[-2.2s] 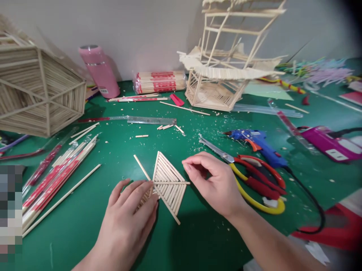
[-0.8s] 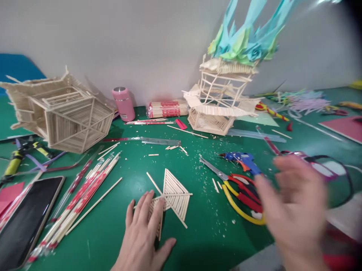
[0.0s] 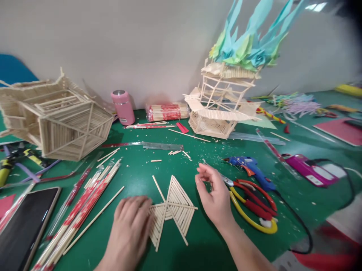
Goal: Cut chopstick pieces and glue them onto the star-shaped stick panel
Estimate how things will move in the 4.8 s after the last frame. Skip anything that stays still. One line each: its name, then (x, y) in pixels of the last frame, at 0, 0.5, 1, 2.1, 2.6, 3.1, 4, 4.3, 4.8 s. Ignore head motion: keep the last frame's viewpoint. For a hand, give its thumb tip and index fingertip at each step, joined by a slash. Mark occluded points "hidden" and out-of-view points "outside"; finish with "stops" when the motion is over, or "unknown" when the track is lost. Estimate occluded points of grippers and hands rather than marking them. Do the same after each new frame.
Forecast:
long wooden chopstick: (94, 221) (110, 202) (151, 235) hidden hidden (155, 229) (156, 194) (151, 200) (146, 202)
scissors with red and yellow handles: (249, 200) (249, 200) (249, 200) (243, 194) (247, 193) (254, 191) hidden hidden hidden
left hand: (147, 213)/(152, 203) (109, 207)/(106, 209) (155, 237)/(154, 243) unknown
right hand: (198, 177)/(199, 166) (199, 180)/(199, 170) (179, 218)/(173, 214) (245, 188)/(243, 185) unknown

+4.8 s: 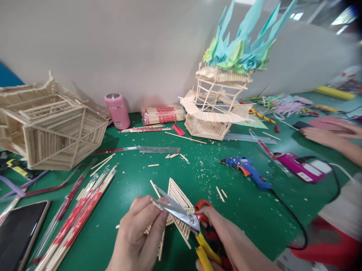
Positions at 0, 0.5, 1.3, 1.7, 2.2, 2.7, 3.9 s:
long wooden chopstick: (144, 212) (144, 216) (134, 235) (136, 247) (138, 245) (140, 242) (139, 239)
scissors with red and yellow handles: hidden (203, 235) (232, 195) (235, 198) stops
left hand: (163, 211)/(171, 219) (167, 218)/(175, 225) (158, 227)/(166, 219) (158, 243)/(163, 229) (160, 239)/(164, 228) (155, 234)/(161, 233) (159, 233)/(163, 230)

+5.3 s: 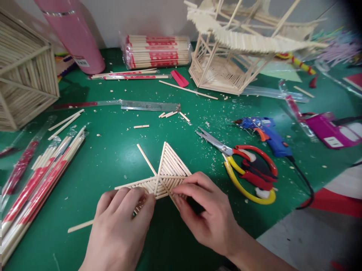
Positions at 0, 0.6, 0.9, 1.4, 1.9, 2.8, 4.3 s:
right hand: (182, 198)/(173, 193) (195, 188)/(189, 180) (194, 187)/(188, 180) (193, 189)/(186, 181) (193, 189)/(186, 180) (190, 190)/(183, 181) (180, 196)/(170, 193)

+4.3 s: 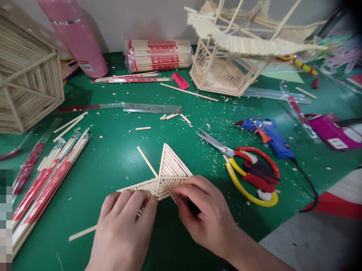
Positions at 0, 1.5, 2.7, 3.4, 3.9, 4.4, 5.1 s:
long wooden chopstick: (119, 217) (118, 218) (96, 212) (133, 189) (131, 194) (133, 197) hidden
scissors with red and yellow handles: (247, 169) (247, 169) hidden (220, 197) (214, 203) (217, 207) (218, 215)
left hand: (150, 206)/(154, 201) (149, 208)/(156, 201) (107, 199)/(118, 193) (159, 172)/(161, 174) (160, 180)/(174, 186) (159, 188)/(172, 202) unknown

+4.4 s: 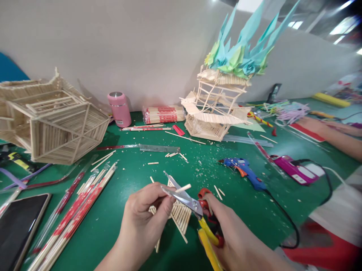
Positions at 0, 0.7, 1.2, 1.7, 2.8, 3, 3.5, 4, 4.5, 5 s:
long wooden chopstick: (160, 199) (162, 207) (160, 204) (162, 204) (163, 210) (172, 220) (177, 221) (170, 216) (169, 214) (168, 208)
scissors with red and yellow handles: (205, 218) (206, 225) (204, 224) (204, 229) (205, 234) (214, 237) (216, 237) (212, 237) (211, 235) (208, 232)
left hand: (172, 194)/(178, 203) (179, 206)/(181, 210) (172, 197)/(181, 206) (175, 198)/(180, 212) (182, 206)/(185, 215) (191, 216)/(198, 230) (195, 218)/(201, 230) (193, 212)/(191, 220) (191, 209)/(192, 216) (181, 202)/(183, 222)
right hand: (203, 233)/(202, 218) (204, 242)/(204, 221) (201, 241)/(198, 221) (199, 250)/(195, 225) (202, 253)/(196, 225) (198, 244)/(199, 225) (206, 241)/(210, 230) (208, 247)/(209, 234) (201, 241)/(206, 230) (199, 245)/(200, 230)

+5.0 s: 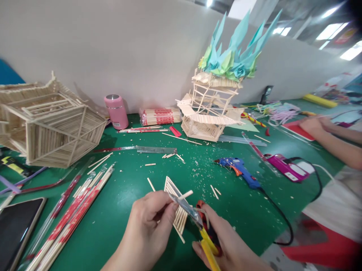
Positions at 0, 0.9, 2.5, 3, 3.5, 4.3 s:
long wooden chopstick: (164, 206) (163, 206) (163, 235) (128, 242) (91, 248) (111, 214)
scissors with red and yellow handles: (204, 230) (204, 227) (224, 200) stops
left hand: (177, 200)/(179, 220) (182, 198)/(186, 209) (186, 224)/(187, 244) unknown
right hand: (196, 242)/(197, 228) (197, 240)/(199, 227) (217, 219)/(211, 206) unknown

